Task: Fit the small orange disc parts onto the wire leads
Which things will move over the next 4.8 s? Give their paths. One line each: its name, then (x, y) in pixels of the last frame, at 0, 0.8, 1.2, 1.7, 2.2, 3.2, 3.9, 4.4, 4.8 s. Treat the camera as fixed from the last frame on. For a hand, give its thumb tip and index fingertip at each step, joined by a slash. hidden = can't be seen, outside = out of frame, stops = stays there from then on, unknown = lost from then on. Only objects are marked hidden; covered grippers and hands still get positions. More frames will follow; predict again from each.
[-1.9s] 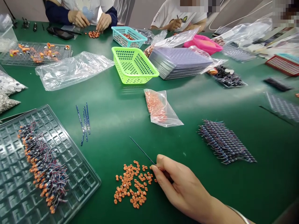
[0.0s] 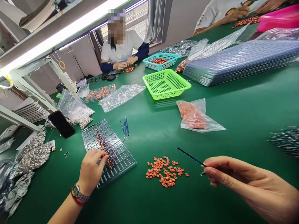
thin dark blue circuit strip: (192, 157) (186, 160) (180, 156) (174, 151) (173, 150) (180, 161) (181, 162) (180, 162) hidden
left hand: (105, 154)/(107, 155) (181, 162)/(184, 152) (172, 156)/(169, 155) (173, 175)/(163, 173) (169, 163)/(170, 164) (168, 158)/(170, 158) (168, 158)/(169, 158) (169, 158)/(169, 158) (190, 166)/(192, 166)
right hand: (206, 172)/(203, 166) (201, 163)/(201, 171) (199, 165)/(203, 174) (196, 163)/(197, 172) (195, 162)/(198, 172) (196, 165)/(199, 174) (195, 165)/(199, 174) (196, 165)/(199, 174) (197, 166)/(202, 177)

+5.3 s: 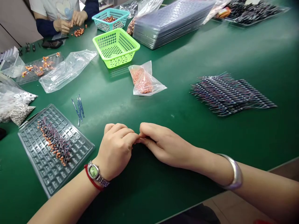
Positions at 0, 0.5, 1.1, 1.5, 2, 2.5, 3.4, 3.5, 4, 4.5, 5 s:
thin dark blue circuit strip: hidden hidden hidden (138, 140) hidden hidden (107, 133) (104, 130) hidden hidden hidden
small dark component with wire leads: hidden hidden hidden hidden hidden hidden hidden hidden (119, 132) (114, 153) (117, 155)
left hand: (136, 135)/(139, 139) (135, 136)/(141, 141) (135, 137)/(139, 138) (133, 137)/(137, 139) (131, 138)/(136, 141) (130, 139)/(136, 141) (106, 133)/(110, 132) (105, 131)/(108, 131) (81, 106)/(79, 105) (117, 157)/(120, 159) (118, 159)/(122, 165)
right hand: (141, 136)/(148, 145) (143, 138)/(150, 147) (142, 136)/(145, 145) (144, 137)/(146, 145) (143, 138)/(144, 146) (142, 140)/(149, 150) (114, 133)/(120, 139) (113, 136)/(121, 138) (114, 125)/(123, 129) (110, 158)/(122, 157) (111, 154)/(124, 159)

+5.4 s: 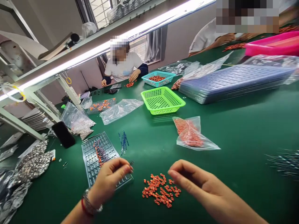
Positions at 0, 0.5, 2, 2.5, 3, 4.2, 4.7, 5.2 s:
small dark component with wire leads: (131, 164) (100, 163) hidden hidden hidden hidden hidden hidden
dark circuit panel with rows of wire leads: (286, 165) hidden outside outside (296, 181) (165, 191) stops
left hand: (129, 166)/(130, 171) (97, 161)/(98, 164) unknown
right hand: (167, 172)/(172, 183) (171, 167)/(174, 176) outside/(276, 138) (292, 138)/(279, 133) (260, 158)/(257, 148) (165, 167)/(160, 173) (165, 172)/(162, 179) (164, 170)/(160, 177)

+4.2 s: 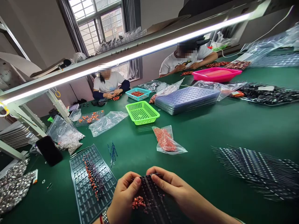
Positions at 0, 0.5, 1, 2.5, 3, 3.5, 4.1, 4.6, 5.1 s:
dark circuit panel with rows of wire leads: (152, 199) (152, 202) (153, 201) (153, 193) (150, 193) (151, 189) (150, 188) (149, 191) (148, 191)
left hand: (141, 178)/(143, 186) (142, 182)/(144, 191) (142, 181)/(144, 189) (145, 180)/(144, 181) (142, 180)/(142, 183) (142, 178)/(143, 180) stops
right hand: (150, 175)/(147, 182) (150, 179)/(149, 188) (149, 178)/(148, 187) (150, 170)/(148, 176) (149, 176)/(144, 180) (150, 171)/(147, 177) (149, 173)/(143, 178) stops

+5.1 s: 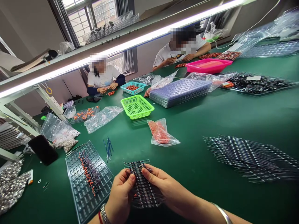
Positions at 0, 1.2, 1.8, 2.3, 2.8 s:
dark circuit panel with rows of wire leads: (143, 184) (139, 173) (139, 174) (138, 170) (141, 167)
right hand: (141, 169)/(137, 173) (140, 168)/(138, 173) (141, 168)/(139, 174) (140, 165)/(139, 169) (146, 180)/(142, 172)

